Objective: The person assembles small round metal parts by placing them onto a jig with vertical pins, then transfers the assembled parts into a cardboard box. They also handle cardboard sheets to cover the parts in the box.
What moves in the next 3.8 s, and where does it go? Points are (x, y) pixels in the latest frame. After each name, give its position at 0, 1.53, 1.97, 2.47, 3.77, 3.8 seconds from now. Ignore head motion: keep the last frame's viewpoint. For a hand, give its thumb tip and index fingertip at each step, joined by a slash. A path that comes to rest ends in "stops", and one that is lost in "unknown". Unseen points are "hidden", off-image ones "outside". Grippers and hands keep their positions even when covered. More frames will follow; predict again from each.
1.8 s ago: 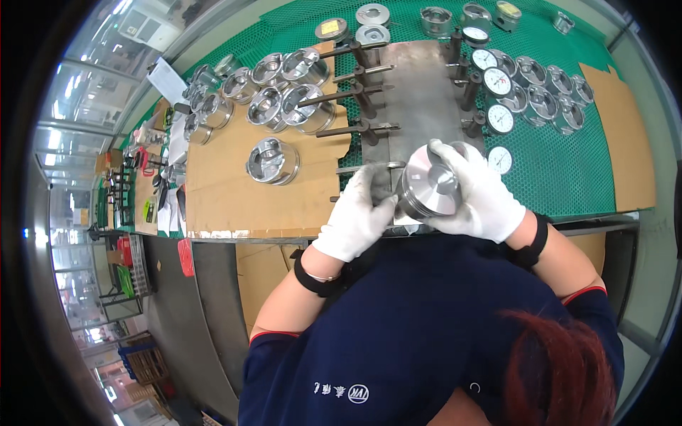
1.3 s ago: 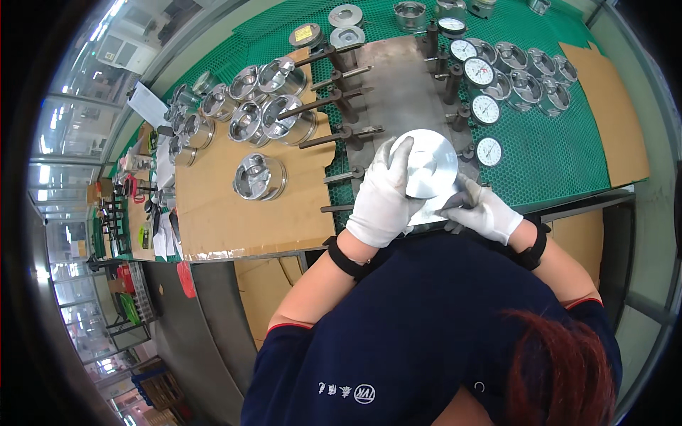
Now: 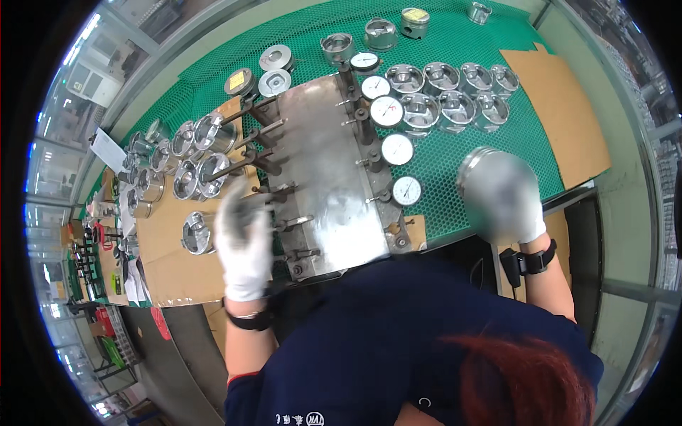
silver metal piston: (490, 183) (521, 113) stops
silver metal piston: (200, 232) (345, 225) (344, 213) (338, 204) (533, 148) (533, 148)
left hand: (267, 218)/(244, 186) (319, 257)/(302, 219) (350, 241)/(321, 193) (345, 229)/(317, 179) (232, 245)/(226, 227) (230, 243)/(224, 225)
right hand: (513, 181)/(501, 171) (350, 258)/(337, 189) (372, 253)/(374, 212) (368, 250)/(375, 205) (544, 143)/(537, 146) (544, 141)/(537, 144)

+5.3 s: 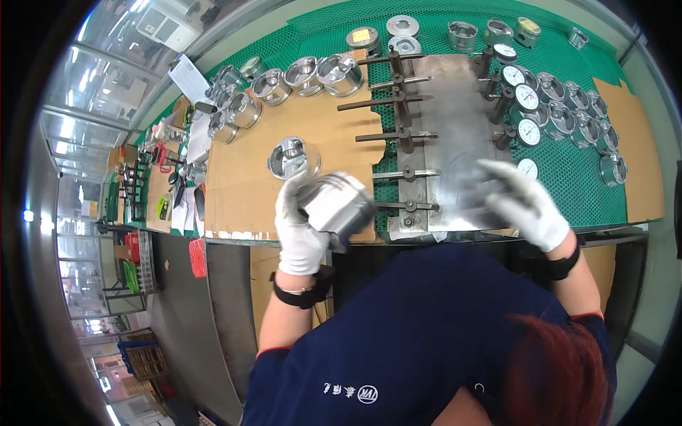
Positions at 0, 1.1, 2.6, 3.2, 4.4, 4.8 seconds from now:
silver metal piston: (337, 206) (470, 167) (589, 168) (597, 162) stops
silver metal piston: (292, 160) (292, 160) (287, 164) (339, 196) (472, 164) (472, 164)
left hand: (323, 202)/(308, 171) (468, 196)/(462, 138) (303, 170)/(289, 168) (319, 172)/(328, 177) (468, 193)/(466, 138) (468, 190)/(463, 136)
right hand: (496, 206)/(486, 161) (483, 219)/(489, 182) (598, 169)/(591, 168) (580, 160)/(577, 144) (483, 217)/(489, 182) (482, 215)/(490, 181)

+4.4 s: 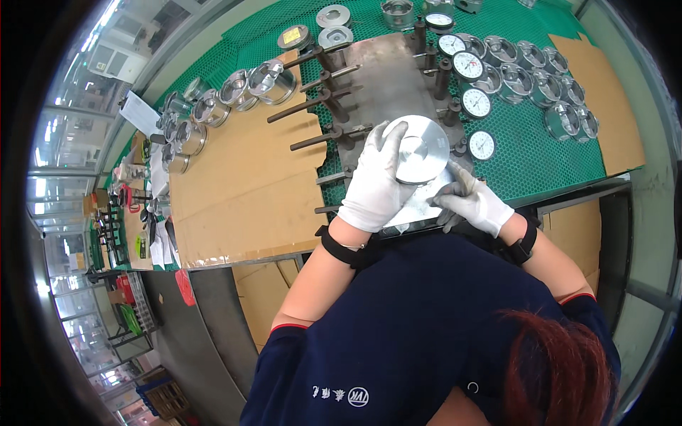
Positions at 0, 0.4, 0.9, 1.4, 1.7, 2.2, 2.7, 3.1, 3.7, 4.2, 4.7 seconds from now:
silver metal piston: (418, 150) (418, 150) (431, 174) (594, 167) (591, 163) (595, 146) hidden hidden hidden hidden hidden
bunch of brown cardboard sheets: hidden hidden hidden hidden hidden (290, 310) (290, 310) (290, 310) (297, 312) (306, 309) (294, 327)
left hand: (420, 180)/(404, 124) (420, 177)/(402, 122) (418, 175)/(409, 142) (415, 195)/(418, 178) (398, 229)/(400, 216) (369, 341)/(361, 329) (330, 386)/(330, 379) (325, 382)/(331, 379) (319, 328)/(327, 340) (342, 324)/(349, 323) (309, 347)/(316, 343)
right hand: (441, 202)/(445, 162) (440, 201)/(445, 161) (446, 207)/(450, 153) (601, 167)/(596, 165) (601, 164)/(595, 165) (572, 206)/(571, 208) (360, 271)/(358, 264) (319, 305)/(319, 296) (322, 308)/(318, 307) stops

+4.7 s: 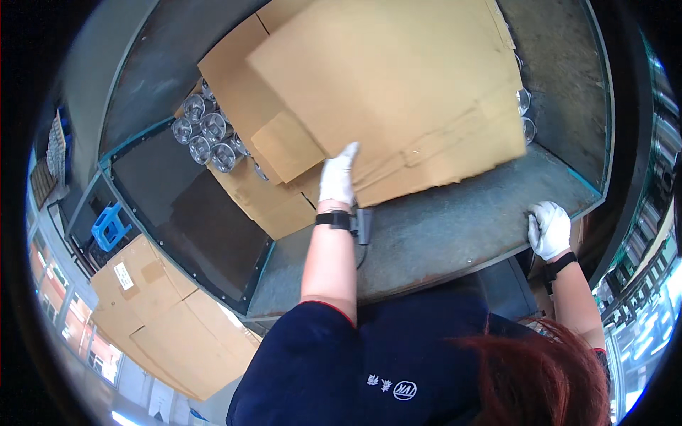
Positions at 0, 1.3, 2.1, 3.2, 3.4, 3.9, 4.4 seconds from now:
bunch of brown cardboard sheets: (384, 96) (200, 293) (179, 423) (194, 330) stops
left hand: (356, 145)/(358, 143) (234, 367)/(229, 336) (222, 412)/(222, 397) (303, 324)/(308, 312) (295, 402)/(293, 393) outside (360, 218)/(345, 200)
right hand: (533, 218)/(532, 212) (528, 181)/(531, 172) (535, 177)/(532, 170) (506, 228)/(509, 222) (512, 248)/(518, 236) (497, 240)/(504, 223) (467, 175)/(461, 156)

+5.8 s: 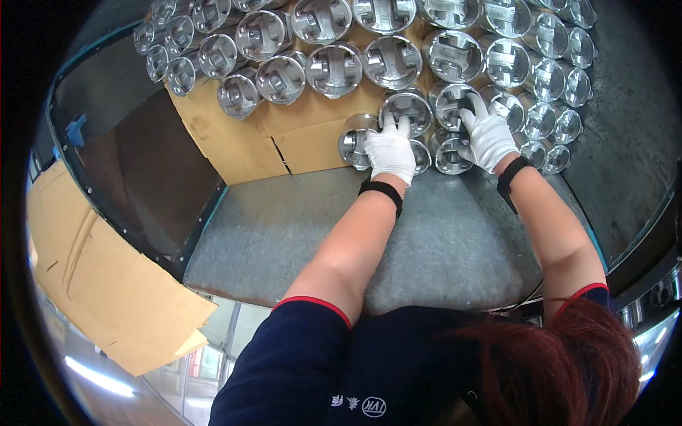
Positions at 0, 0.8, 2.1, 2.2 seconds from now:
bunch of three silver pistons: (390, 136) (363, 137) (556, 400) (589, 404)
bunch of three silver pistons: (469, 122) (454, 123) hidden hidden
left hand: (401, 146)/(399, 117) (371, 149)/(368, 129) (531, 416)/(589, 397) unknown
right hand: (462, 146)/(464, 113) (450, 138)/(438, 124) unknown

